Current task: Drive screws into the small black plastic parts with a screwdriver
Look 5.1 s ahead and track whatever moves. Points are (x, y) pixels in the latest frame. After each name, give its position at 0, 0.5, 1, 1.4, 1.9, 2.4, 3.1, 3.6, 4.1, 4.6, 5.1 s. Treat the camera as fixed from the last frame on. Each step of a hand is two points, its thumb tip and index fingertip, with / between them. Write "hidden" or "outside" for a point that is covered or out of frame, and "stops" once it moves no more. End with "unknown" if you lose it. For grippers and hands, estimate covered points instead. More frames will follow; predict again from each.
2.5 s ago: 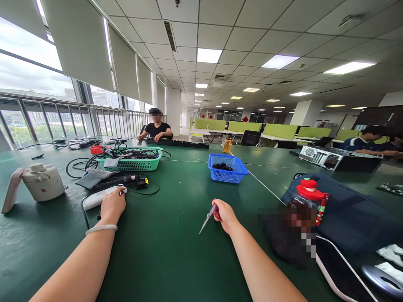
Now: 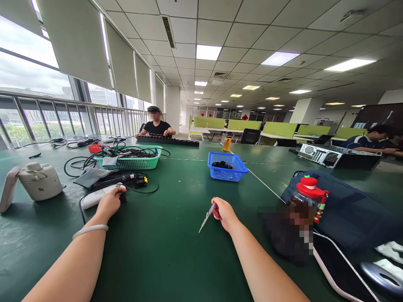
slim metal screwdriver: (208, 216) (208, 216) (208, 216) (208, 216) (209, 217) (208, 217) (212, 210) (206, 211) (202, 212) (187, 233) (195, 223)
black plastic housing: (122, 196) (122, 198) (121, 199) (121, 200) (126, 194) (124, 195) (191, 213) stops
left hand: (118, 195)/(124, 191) (119, 196)/(125, 190) (120, 200)/(121, 194) (108, 205)/(109, 202) (121, 197)/(124, 182) (123, 199)/(123, 187) (193, 219)/(198, 202) (193, 221)/(199, 206) (195, 221)/(197, 205) (190, 219)/(196, 211) (192, 217)/(198, 212)
right hand: (213, 199)/(214, 204) (212, 200)/(213, 205) (212, 200)/(213, 205) (212, 199)/(213, 205) (212, 200)/(213, 205) (212, 199)/(214, 205) (226, 186)/(221, 201) (198, 205)/(200, 216) (194, 207)/(196, 216) (179, 223)/(185, 234) (187, 212)/(193, 225)

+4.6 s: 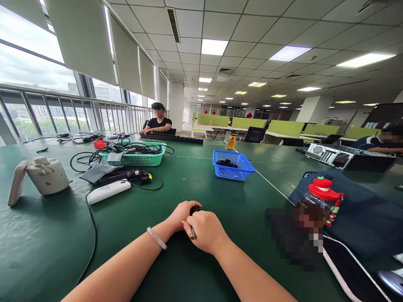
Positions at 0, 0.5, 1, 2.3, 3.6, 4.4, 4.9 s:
slim metal screwdriver: (193, 232) (201, 222) (217, 209) (207, 225) (214, 216) (219, 206) (214, 212)
left hand: (195, 217)/(201, 209) (197, 216)/(203, 211) (200, 218)/(203, 210) (198, 216)/(204, 208) (201, 216)/(204, 210) (198, 218)/(202, 201) (199, 217)/(202, 198)
right hand: (185, 221)/(191, 232) (194, 211)/(199, 224) (210, 197)/(210, 214) (194, 218)/(200, 223) (206, 206)/(209, 222) (223, 193)/(216, 208) (211, 200)/(210, 215)

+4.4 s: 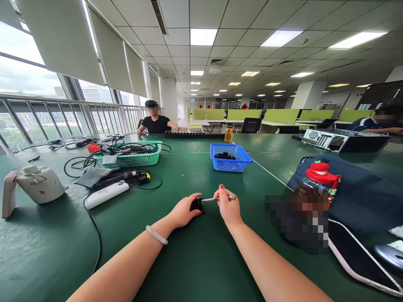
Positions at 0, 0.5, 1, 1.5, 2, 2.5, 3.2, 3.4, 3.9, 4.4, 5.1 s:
slim metal screwdriver: (219, 199) (213, 205) (221, 196) (215, 189) (212, 196) (205, 196) (213, 193) (212, 194) (207, 193) (217, 189) (213, 193)
small black plastic insert: hidden hidden (203, 200) (210, 205) (210, 205) (210, 205) (210, 205) (210, 205) (210, 205) (210, 205) hidden
left hand: (199, 213)/(202, 195) (199, 211)/(201, 193) (200, 212)/(204, 196) (200, 212)/(202, 194) (199, 217)/(203, 196) (200, 215)/(203, 206) (200, 214)/(204, 202) (200, 214)/(203, 201) (199, 215)/(204, 201) (196, 205)/(204, 196) (203, 205)/(202, 196)
right hand: (221, 185)/(216, 201) (209, 193)/(210, 208) (226, 181)/(221, 196) (211, 191)/(210, 188) (204, 198)/(208, 200) (208, 195)/(199, 188) (218, 188)/(214, 181) (216, 190)/(210, 183) (208, 194)/(203, 190) (222, 186)/(219, 180) (215, 189)/(212, 185)

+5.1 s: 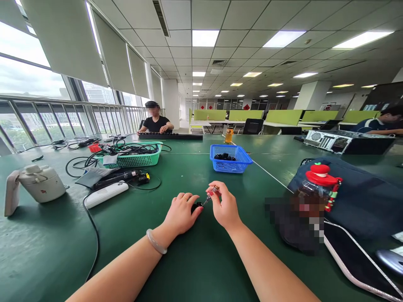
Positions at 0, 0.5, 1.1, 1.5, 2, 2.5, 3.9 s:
black plastic housing: (196, 207) (187, 204) (130, 188) (123, 187) (123, 196) stops
left hand: (201, 207)/(200, 198) (188, 204)/(193, 204) (132, 191)/(133, 188) (127, 186)/(128, 180) (119, 190)/(122, 184) (119, 190)/(120, 187) (123, 192)/(128, 188)
right hand: (213, 190)/(209, 187) (222, 188)/(220, 183) (219, 190)/(216, 184) stops

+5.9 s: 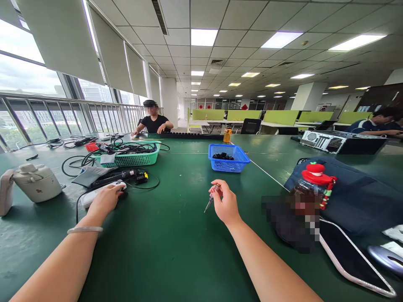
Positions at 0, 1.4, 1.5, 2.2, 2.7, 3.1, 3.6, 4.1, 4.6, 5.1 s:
slim metal screwdriver: (211, 199) (211, 198) (210, 199) (211, 199) (211, 199) (213, 197) (220, 193) (211, 196) (208, 198) (198, 220)
black plastic housing: (122, 194) (124, 195) (124, 195) (126, 189) (125, 188) (124, 189) (198, 207) (197, 208) (197, 207) (194, 206)
right hand: (214, 190)/(211, 185) (214, 190)/(211, 185) (213, 190)/(211, 185) (214, 190)/(211, 185) (214, 190)/(211, 185) (215, 189)/(213, 184) (223, 183)/(225, 183) (212, 190)/(213, 190) (204, 197)/(204, 199) (186, 217)/(198, 224)

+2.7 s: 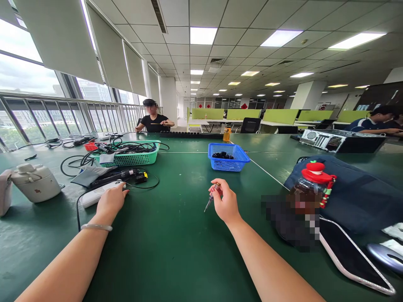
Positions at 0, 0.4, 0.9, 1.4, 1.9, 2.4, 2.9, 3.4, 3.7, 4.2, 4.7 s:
slim metal screwdriver: (211, 198) (212, 196) (220, 192) (210, 195) (208, 197) (198, 220) (212, 204) (193, 227) (197, 220) (204, 213) (204, 213)
black plastic housing: (125, 188) (123, 189) (198, 206) (196, 207) (197, 207) (194, 205) (197, 206) (195, 206) stops
left hand: (127, 190)/(124, 184) (127, 190)/(123, 182) (201, 212)/(203, 196) (201, 215)/(203, 198) (202, 213)/(204, 205) (201, 213)/(204, 207) (202, 211)/(202, 206) stops
right hand: (214, 189)/(211, 184) (214, 188)/(212, 183) (223, 182)/(225, 183) (212, 189)/(213, 189) (204, 196)/(203, 198) (186, 216)/(198, 224) (204, 195)/(205, 207) (182, 219)/(194, 226) (186, 213)/(198, 225) (194, 205)/(205, 218) (194, 205)/(204, 218)

